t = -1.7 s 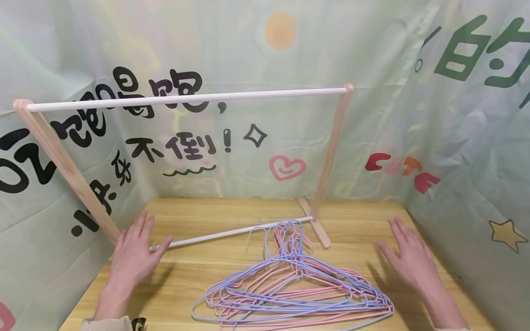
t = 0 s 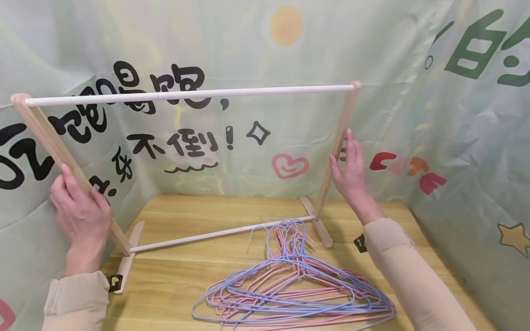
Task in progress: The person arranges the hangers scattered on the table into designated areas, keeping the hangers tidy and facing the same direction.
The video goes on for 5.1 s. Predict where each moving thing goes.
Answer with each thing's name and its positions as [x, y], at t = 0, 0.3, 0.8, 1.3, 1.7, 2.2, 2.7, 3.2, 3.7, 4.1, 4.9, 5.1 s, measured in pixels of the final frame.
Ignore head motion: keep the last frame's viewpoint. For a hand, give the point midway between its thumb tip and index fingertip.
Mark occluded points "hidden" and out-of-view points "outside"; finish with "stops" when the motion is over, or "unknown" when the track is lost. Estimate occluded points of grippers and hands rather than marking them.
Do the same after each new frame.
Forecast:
wooden rack with white rails: [194, 95] [195, 94] [205, 93] [237, 90] [266, 89] [296, 87] [310, 86] stops
left hand: [78, 178] [78, 177] [92, 172] [124, 161] [152, 153] [180, 147] [193, 146] [192, 146] [189, 145] [184, 130] [191, 73] [200, 69]
right hand: [344, 143] [344, 142] [352, 143] [374, 144] [395, 145] [418, 146] [431, 146] [431, 148] [429, 154] [423, 165] [360, 203] [348, 215]

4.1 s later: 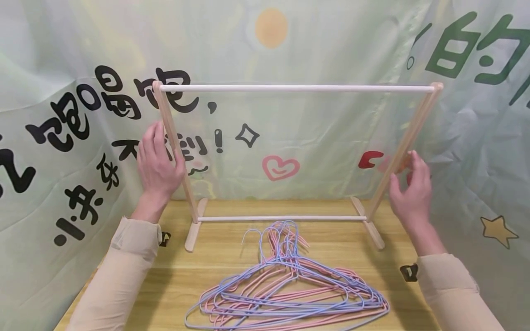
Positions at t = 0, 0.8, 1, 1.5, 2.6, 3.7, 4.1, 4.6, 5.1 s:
blue wire hanger: [269, 291] [269, 291] [269, 291] [269, 291] [269, 288] [265, 291] [265, 290] [263, 281] [269, 258]
left hand: [171, 134] [177, 76] [186, 72] [194, 87] [199, 88] stops
right hand: [408, 163] [349, 202] [338, 214] [322, 242] [319, 288] [317, 292] [318, 290] [321, 284] [330, 266]

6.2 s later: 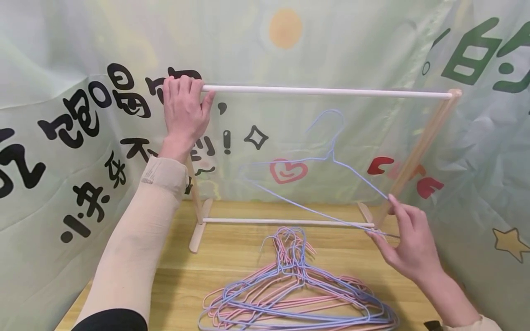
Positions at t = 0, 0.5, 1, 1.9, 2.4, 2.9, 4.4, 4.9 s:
blue wire hanger: [326, 186] [354, 165] [388, 153] [431, 156] [431, 163] [428, 166] stops
right hand: [387, 217] [415, 200] [446, 191] [490, 194] [490, 201] [485, 203] [443, 213] [391, 226]

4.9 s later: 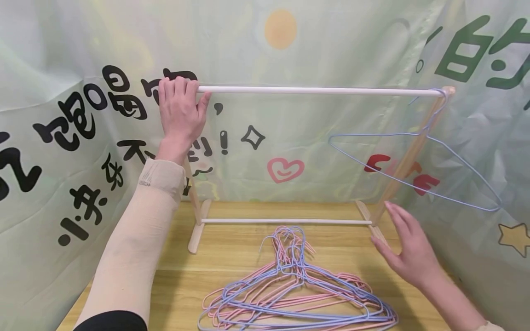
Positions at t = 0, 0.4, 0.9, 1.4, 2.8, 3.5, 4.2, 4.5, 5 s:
blue wire hanger: [289, 300] [289, 300] [289, 300] [288, 299] [291, 285] [321, 230] [372, 181] [395, 162] [416, 150]
right hand: [387, 224] [353, 243] [326, 270] [315, 295] [325, 285] [358, 242] [408, 200] [429, 183] [448, 169]

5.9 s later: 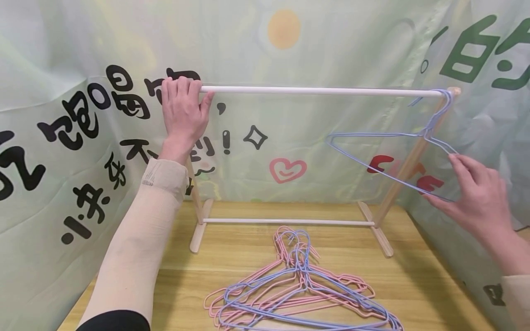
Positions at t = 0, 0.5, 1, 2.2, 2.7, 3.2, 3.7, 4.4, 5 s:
blue wire hanger: [307, 298] [307, 298] [307, 298] [307, 298] [308, 300] [308, 299] [309, 293] [320, 249] [368, 207]
right hand: [449, 178] [450, 179] [417, 206] [341, 298] [337, 306] [337, 304] [337, 300] [356, 262] [406, 232]

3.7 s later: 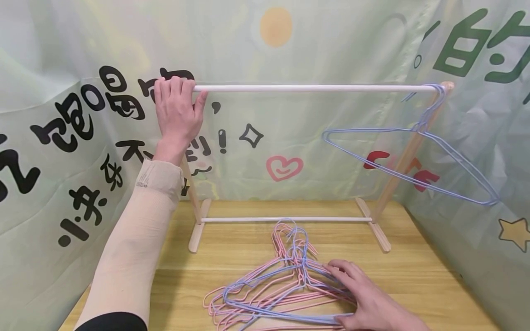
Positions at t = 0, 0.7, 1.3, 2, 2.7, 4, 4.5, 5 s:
blue wire hanger: [306, 290] [316, 245] [362, 203] [399, 170] [408, 151] [402, 162] stops
right hand: [334, 296] [352, 258] [401, 228] [434, 192] [442, 172] [431, 175] [432, 180] [403, 194]

